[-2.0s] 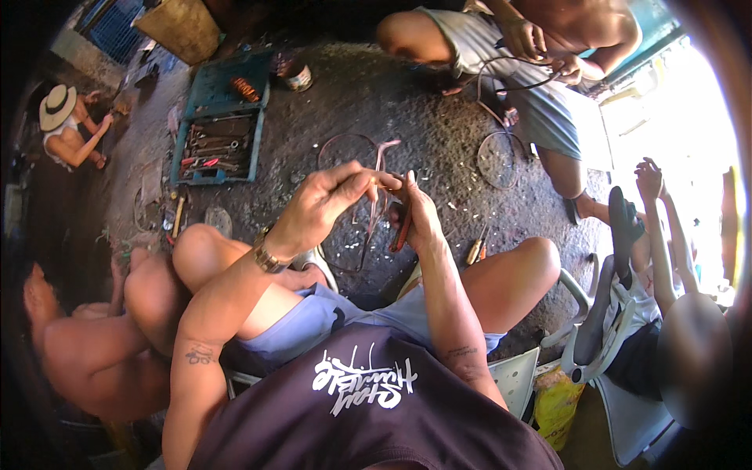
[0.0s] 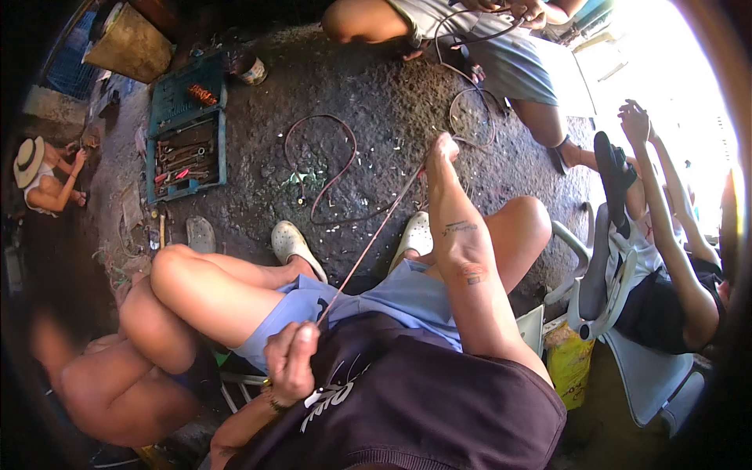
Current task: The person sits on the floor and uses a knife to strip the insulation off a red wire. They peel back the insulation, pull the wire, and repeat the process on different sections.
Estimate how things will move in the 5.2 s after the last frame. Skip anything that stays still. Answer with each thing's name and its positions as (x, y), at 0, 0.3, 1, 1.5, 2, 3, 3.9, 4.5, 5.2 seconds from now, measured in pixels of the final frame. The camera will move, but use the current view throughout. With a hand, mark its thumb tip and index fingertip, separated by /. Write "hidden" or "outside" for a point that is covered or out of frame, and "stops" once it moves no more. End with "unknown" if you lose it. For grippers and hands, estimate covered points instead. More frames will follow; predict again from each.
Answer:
red utility knife: (422, 175) (435, 161) (400, 207) stops
red insulated wire: (348, 164) (351, 162) (352, 162) (336, 179) (352, 179) (295, 159) (280, 132) (284, 177) (347, 199)
left hand: (304, 329)/(314, 339) (243, 362)/(258, 371) (261, 141)/(267, 174) (207, 60)/(264, 71) (333, 111)/(343, 119) (200, 79)/(214, 78) (228, 75)/(237, 80) (135, 79)/(148, 75) (308, 128)/(315, 140)
right hand: (424, 137)/(434, 147) (456, 128)/(454, 140) (405, 168)/(407, 160) (379, 174)/(367, 174) (440, 160)/(425, 160) (323, 205)/(320, 204) (279, 154)/(291, 158) (449, 319)/(448, 318) (400, 137)/(413, 136)

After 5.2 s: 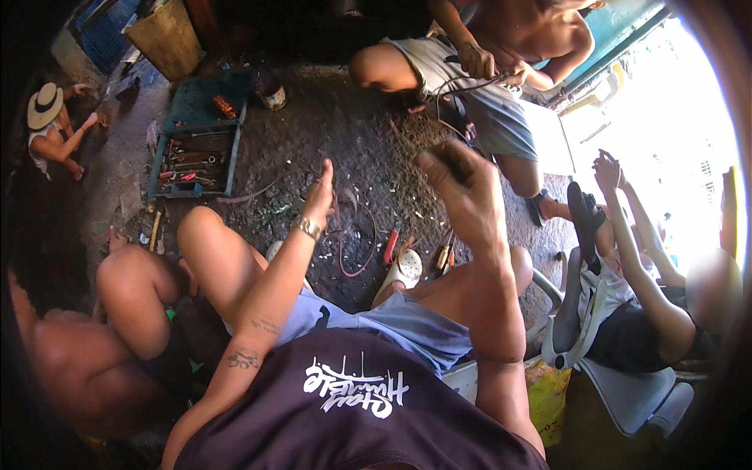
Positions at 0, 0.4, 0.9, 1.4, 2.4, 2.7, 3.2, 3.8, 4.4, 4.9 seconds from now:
red insulated wire: (347, 229) (366, 215) (380, 216) (331, 191) (317, 185) (318, 187) (316, 192) (341, 206) (352, 214) (359, 205)
left hand: (326, 159)/(324, 173) (366, 174)/(364, 177) (385, 187)/(380, 190) (305, 146)/(299, 148) (316, 151)/(308, 147) (311, 129)/(299, 140) (319, 77)/(303, 104) (305, 95)/(289, 113) (354, 191)/(335, 201) (379, 162)/(373, 193)
right hand: (423, 163)/(429, 166) (472, 148)/(466, 158) (494, 170)/(486, 172) (515, 176)/(510, 183) (330, 172)/(340, 153) (339, 177)/(345, 174) (386, 128)/(375, 151) (413, 250)/(400, 260) (389, 162)/(383, 184) (397, 159)/(393, 177)

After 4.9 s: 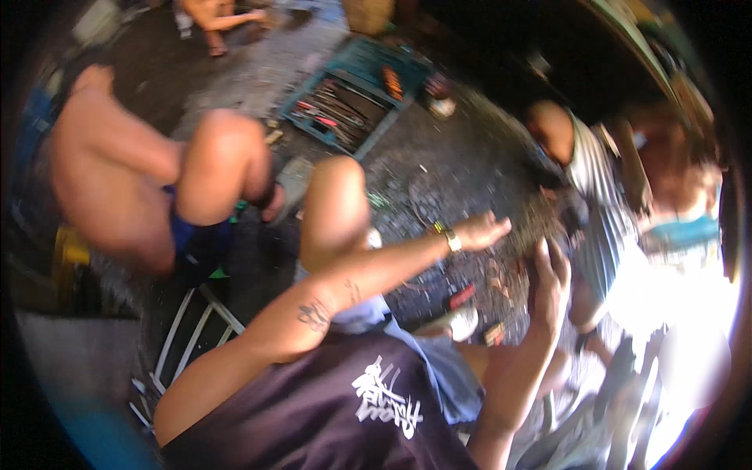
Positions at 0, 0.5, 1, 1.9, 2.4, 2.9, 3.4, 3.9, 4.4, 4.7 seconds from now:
red insulated wire: (479, 251) (486, 247) (463, 195) (460, 214) (484, 231) (479, 212) (474, 169) (464, 238) (476, 210) (477, 215)
gray inner wire: hidden hidden hidden hidden hidden hidden (481, 293) (487, 252) (468, 233) (458, 264)
left hand: (512, 225)/(489, 246) (500, 178)/(505, 191) (454, 90)/(462, 104) (472, 119)/(485, 148) (509, 166)/(516, 175) (532, 136)/(537, 152) (491, 61)/(493, 68) (484, 186)/(490, 206) (484, 168)/(493, 184) (487, 166)/(491, 174)
right hand: (544, 240)/(530, 250) (574, 275)/(552, 283) (479, 232)/(466, 241) (581, 324)/(566, 328) (633, 315)/(626, 302) (522, 222)/(521, 230) (477, 352)/(465, 357) (482, 285)/(481, 288) (477, 227)/(475, 237) (476, 264)/(468, 272)

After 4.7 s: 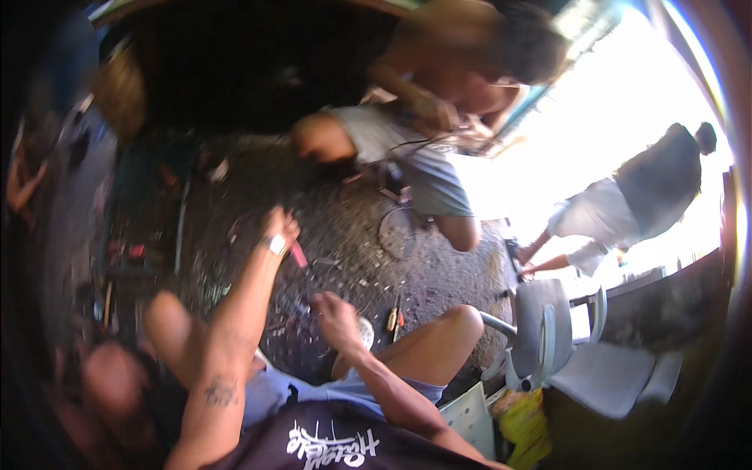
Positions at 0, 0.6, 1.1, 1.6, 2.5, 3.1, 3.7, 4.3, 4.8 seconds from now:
red insulated wire: (296, 251) (321, 263) (314, 230) (300, 258) (304, 249) (298, 280) (276, 249) (268, 232) (292, 238)
gray inner wire: (305, 309) (346, 292) (324, 286) (304, 281) (362, 306) (323, 339) (291, 302) (345, 347) (332, 300)
left hand: (277, 204)/(284, 210) (305, 229)/(316, 239) (297, 205)/(316, 210) (263, 209)/(279, 227) (277, 215)/(291, 235) (282, 260)/(294, 263) (236, 210)/(251, 222) (199, 142)/(218, 148) (265, 205)/(277, 234)
right hand: (318, 299)/(319, 308) (354, 312)/(354, 315) (317, 274)/(321, 266) (305, 286)/(308, 295) (378, 335)/(377, 343) (343, 374)/(345, 371) (285, 273)/(284, 286) (382, 393)/(383, 407) (345, 338)/(346, 343)

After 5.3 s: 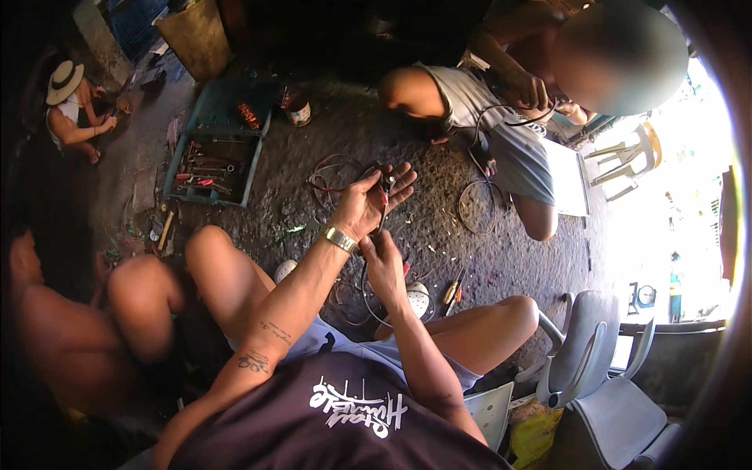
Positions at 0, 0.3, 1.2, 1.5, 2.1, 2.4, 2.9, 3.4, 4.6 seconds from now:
red insulated wire: (347, 188) (324, 176) (354, 158) (350, 173) stops
gray inner wire: (381, 226) (366, 204) (419, 233) (407, 217) (431, 267) (476, 234) (443, 249) (379, 160) (386, 203)
left hand: (373, 167)/(388, 166) (351, 147)/(351, 151) (383, 181)/(394, 179) (375, 189)/(370, 194) (232, 118)/(233, 131) (326, 145)/(319, 150) (442, 266)/(446, 236) (316, 87)/(345, 92) (352, 157)/(367, 169)
right hand: (365, 241)/(368, 238) (368, 216)/(358, 228) (427, 257)/(407, 272) (410, 238)/(403, 236) (461, 257)/(459, 257) (483, 249)/(475, 256) (490, 161)/(468, 162) (384, 249)/(392, 240) (395, 236)/(397, 232)

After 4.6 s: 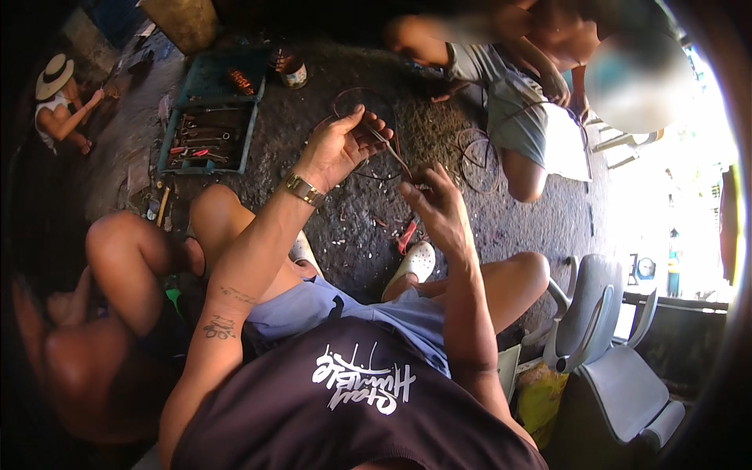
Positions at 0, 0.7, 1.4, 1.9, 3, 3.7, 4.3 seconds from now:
gray inner wire: (394, 153) (360, 189) (386, 182) (410, 168) (373, 218) (398, 141) (458, 90)
left hand: (356, 107)/(372, 119) (348, 110)/(348, 131) (380, 144)/(393, 150) (402, 146)/(413, 160) (257, 218)/(274, 230) (423, 28)/(440, 53) outside
right hand: (405, 186)/(407, 182) (384, 167)/(374, 186) (444, 161)/(424, 168) (468, 151)/(458, 154) (459, 162)/(451, 165) (358, 206)/(376, 205) (351, 163)/(370, 162)

